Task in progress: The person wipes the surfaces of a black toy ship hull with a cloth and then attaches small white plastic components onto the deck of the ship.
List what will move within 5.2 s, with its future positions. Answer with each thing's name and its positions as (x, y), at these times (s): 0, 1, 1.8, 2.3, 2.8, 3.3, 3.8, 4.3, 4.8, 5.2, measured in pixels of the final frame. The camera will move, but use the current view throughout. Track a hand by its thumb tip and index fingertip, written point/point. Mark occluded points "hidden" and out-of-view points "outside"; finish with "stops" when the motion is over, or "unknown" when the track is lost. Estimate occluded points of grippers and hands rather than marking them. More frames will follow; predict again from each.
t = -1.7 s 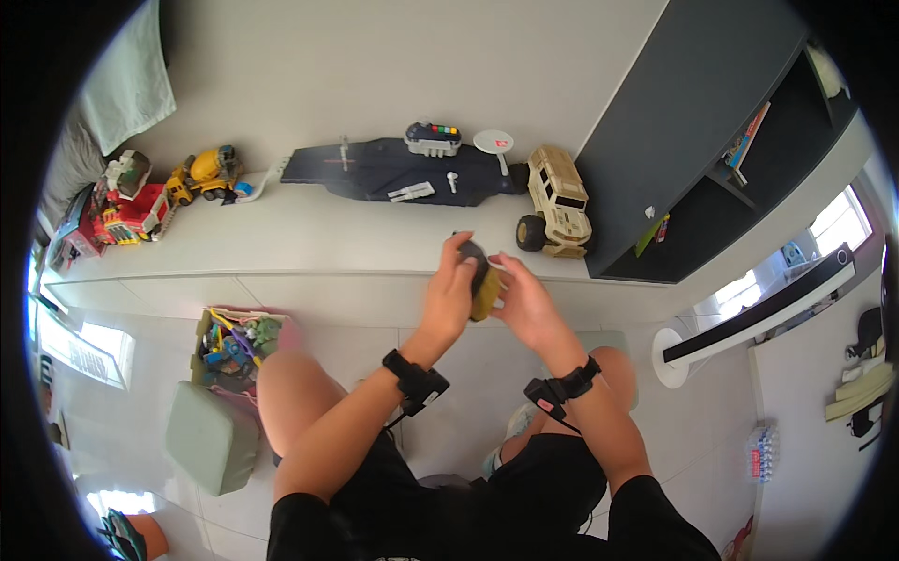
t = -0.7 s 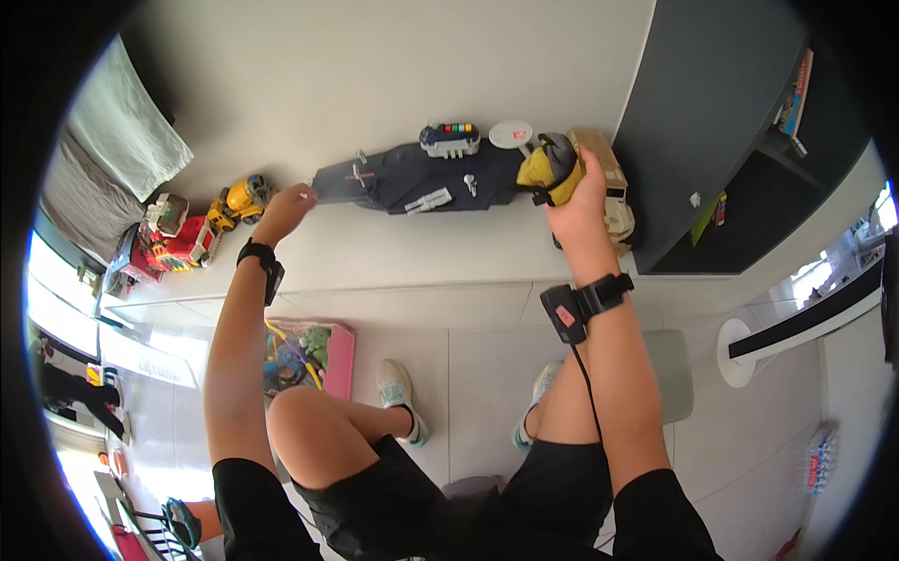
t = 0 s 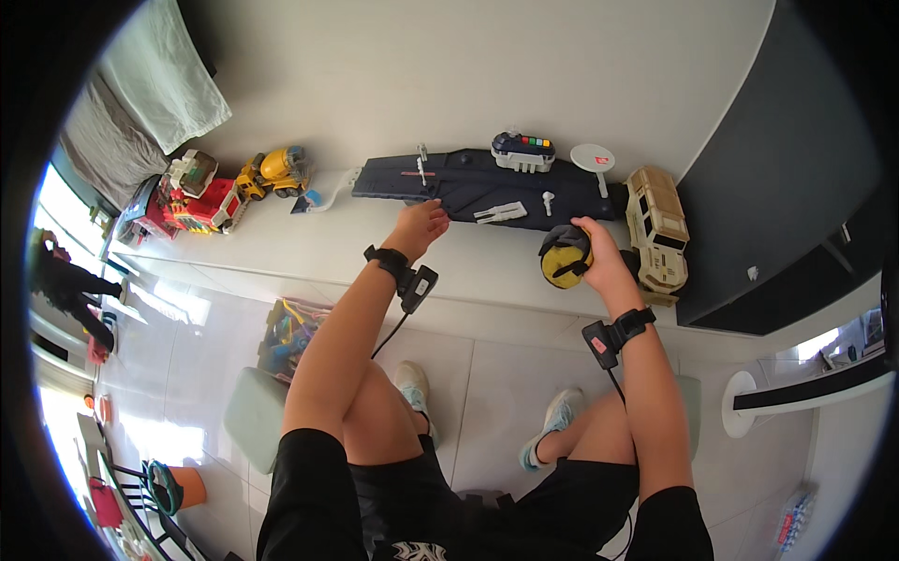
yellow and gray cloth: (565, 257) (573, 328) (662, 238) (597, 256) (566, 247) (550, 231) (574, 285) (637, 268) (589, 259) (578, 287)
navy toy aircraft carrier deck: (485, 188) (486, 238) (476, 230) stops
left hand: (439, 215)/(440, 202) (429, 247)/(433, 259) (491, 254)/(485, 242) (491, 296)/(524, 254) (481, 285)/(520, 256) (487, 279)/(527, 251) (462, 274)/(509, 248) (447, 277)/(495, 252) stops
right hand: (577, 216)/(572, 224) (551, 278)/(560, 292) (680, 238)/(675, 218) (607, 251)/(606, 244) (552, 268)/(533, 244) (555, 245)/(547, 238) (601, 270)/(600, 281) (668, 243)/(663, 244) (572, 263)/(601, 237) (569, 250)/(589, 255)

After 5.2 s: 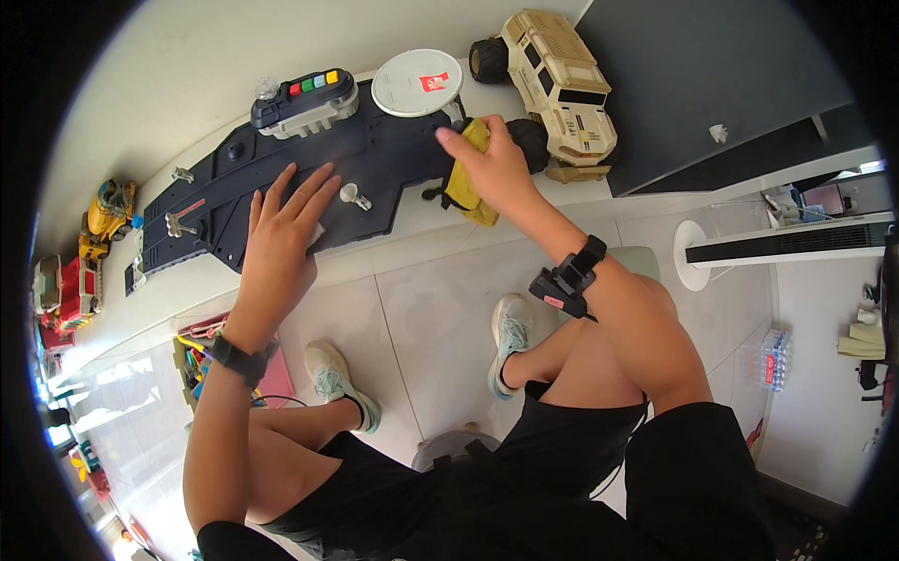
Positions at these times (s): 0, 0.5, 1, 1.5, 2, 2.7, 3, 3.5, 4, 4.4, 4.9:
yellow and gray cloth: (468, 180) (466, 176) (488, 172) (500, 171) (449, 136) (293, 199) (289, 207) (296, 182) (304, 157) (293, 134) (323, 178)
left hand: (289, 244)/(337, 178) (295, 240)/(338, 176) (320, 231)/(357, 170) (386, 211)/(394, 156) (229, 219)/(232, 216) (298, 204)/(294, 201) (310, 241)/(316, 235) (285, 207)/(286, 187) (286, 178)/(290, 153) (278, 147)/(277, 124) (320, 200)/(326, 175)
right hand: (439, 138)/(472, 134) (432, 149)/(470, 135) (484, 116)/(490, 128) (493, 136)/(516, 118) (473, 87)/(488, 77) (309, 192)/(314, 176) (340, 222)/(334, 196) (343, 231)/(323, 193) (362, 203)/(329, 191) (364, 206)/(330, 193) (381, 193)/(352, 184)

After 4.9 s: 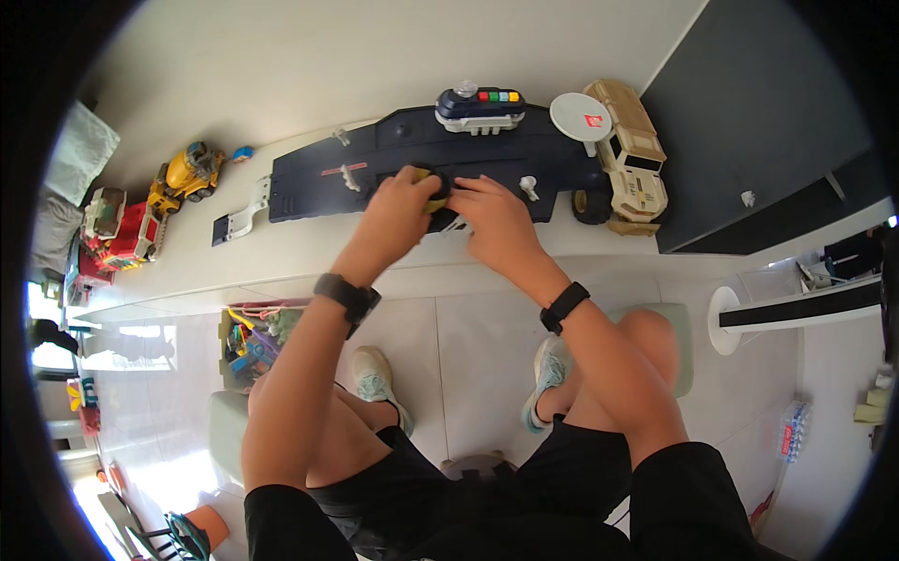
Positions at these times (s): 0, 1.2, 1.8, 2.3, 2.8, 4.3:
yellow and gray cloth: (430, 192) (299, 187) (283, 184) (302, 185) (289, 180) (289, 182)
small white plastic turret: (528, 187) (528, 187) (528, 187) (528, 187) (528, 187) (368, 110)
left hand: (423, 210)/(433, 190) (312, 197)/(302, 179) (290, 221)/(289, 182) (350, 218)/(360, 177) (306, 213)/(299, 175) (332, 209)/(326, 182)
right hand: (479, 216)/(455, 203) (486, 219)/(453, 196) (496, 215)/(464, 196) (493, 218)/(462, 197) (481, 226)/(462, 208) (367, 122)/(365, 109)

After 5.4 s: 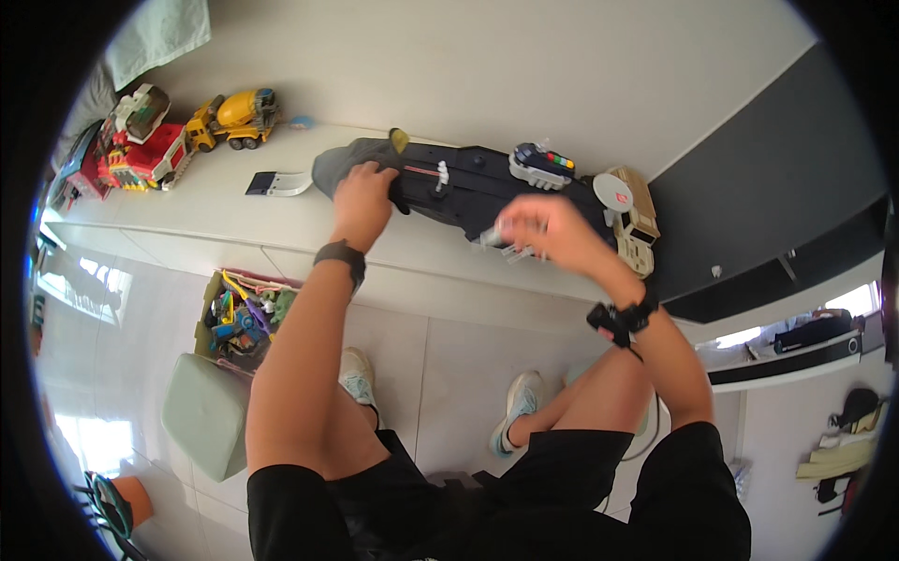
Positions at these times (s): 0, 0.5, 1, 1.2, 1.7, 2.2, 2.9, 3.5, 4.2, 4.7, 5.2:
yellow and gray cloth: (357, 164) (367, 150) (579, 315) (580, 324) (571, 345) (595, 307) (601, 287) (567, 276) (568, 284) (560, 287) (548, 305)
navy toy aircraft carrier deck: (487, 192) (487, 192) (487, 192) (487, 192) (487, 192) (488, 195) (475, 188) (474, 182) (456, 195) (450, 159) (426, 128)
black toy ship hull: hidden hidden hidden hidden hidden hidden (549, 239) (515, 230) (515, 234) (486, 225) (477, 232)
small white plastic turret: (504, 233) (568, 286) (553, 252) (555, 250) (566, 268) (585, 271) (585, 271) hidden hidden hidden hidden
small white plastic turret: (489, 237) (556, 278) hidden hidden hidden (579, 269) (579, 269) hidden hidden hidden hidden
left hand: (380, 198)/(392, 175) (373, 131)/(363, 118) (560, 285)/(574, 267) (572, 317)/(581, 302) (569, 319)/(579, 305) (555, 264)/(585, 238) (511, 218)/(536, 207) (504, 203)/(530, 197) (513, 206)/(523, 198) (516, 170)/(510, 163) (492, 128)/(486, 116)
right hand: (505, 234)/(506, 234) (557, 272)/(554, 278) (549, 255)/(551, 244) (548, 256)/(552, 242) (560, 276)/(563, 259) (612, 254)/(599, 255) (628, 239)/(608, 254) (591, 229)/(565, 242) (561, 250)/(557, 239) (553, 264)/(553, 243) (540, 292)/(545, 246)

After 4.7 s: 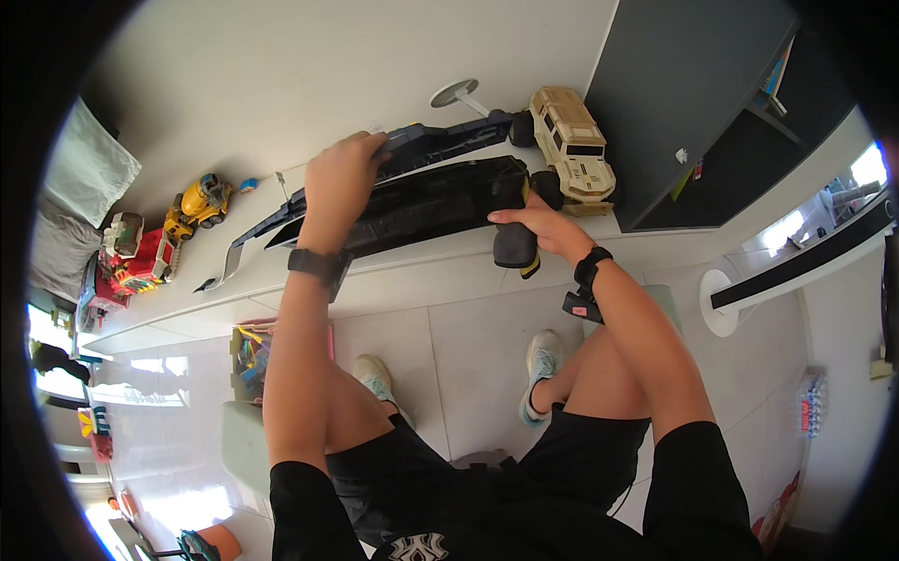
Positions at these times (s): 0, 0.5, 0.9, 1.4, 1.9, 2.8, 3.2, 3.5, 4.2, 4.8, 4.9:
yellow and gray cloth: (515, 238) (512, 261) (509, 261) (537, 286) hidden hidden hidden hidden (610, 167) (411, 188) (392, 234)
navy toy aircraft carrier deck: (365, 163) (335, 146) (340, 156) (345, 185) (354, 198) (358, 220) (337, 230) stops
black toy ship hull: (414, 208) (412, 216) (407, 216) (453, 236) (554, 248) (619, 244) (635, 251) (593, 284) (427, 238) (436, 230) (426, 236)
left hand: (386, 152)/(381, 148) (345, 130)/(337, 123) (342, 143)/(353, 133) (358, 170)/(368, 157) (380, 195)/(388, 181) (416, 227)/(415, 209) (413, 239)/(427, 218) (359, 250)/(407, 268) (387, 332)/(394, 320) (382, 313)/(386, 296) (380, 311)/(383, 298)
right hand: (493, 218)/(496, 196) (492, 251)/(493, 202) (492, 250)/(490, 205) (538, 270)/(536, 209) (650, 289)/(651, 217) (730, 298)/(715, 246) (747, 289)/(728, 241) (721, 270)/(696, 232) (620, 153)/(624, 141) (438, 178)/(413, 155) (423, 228)/(395, 208)

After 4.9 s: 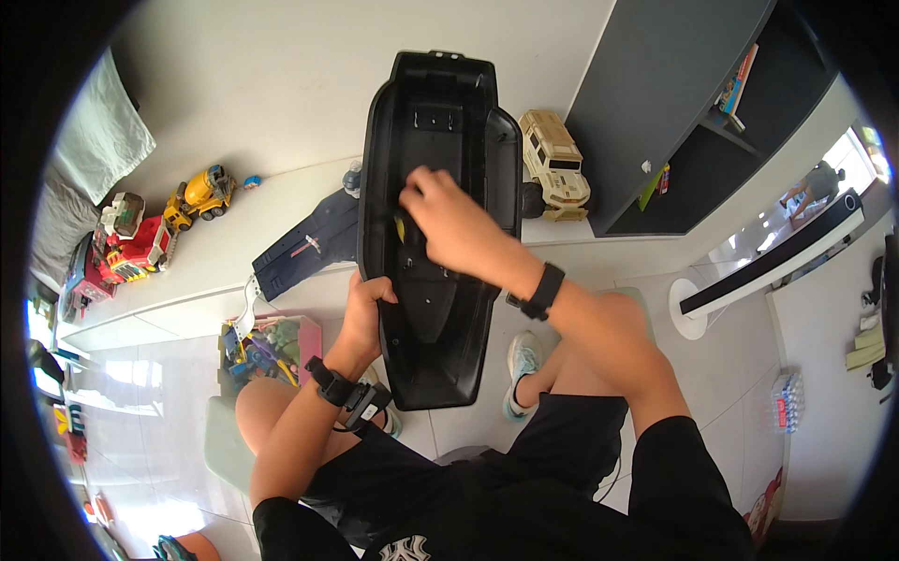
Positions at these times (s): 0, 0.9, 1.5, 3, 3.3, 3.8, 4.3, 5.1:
yellow and gray cloth: (406, 224) (494, 175) (459, 240) (451, 265) (573, 168) (493, 281) (570, 267) (569, 210)
black toy ship hull: (437, 229) (451, 227) (433, 177) (484, 174) (511, 197) (482, 209) (514, 224) (466, 232)
left hand: (393, 291)/(396, 280) (405, 303)/(407, 239) (382, 272)/(391, 222) (444, 234)/(429, 200) (474, 294)/(477, 233) (449, 293)/(481, 239) (469, 302)/(441, 221) (419, 247)/(428, 245)
right hand: (434, 221)/(411, 202) (518, 181)/(506, 169) (493, 229)/(475, 217) (459, 237)/(447, 213) (591, 149)/(574, 127) (501, 262)/(493, 236) (566, 259)/(549, 240) (591, 193)/(599, 166)

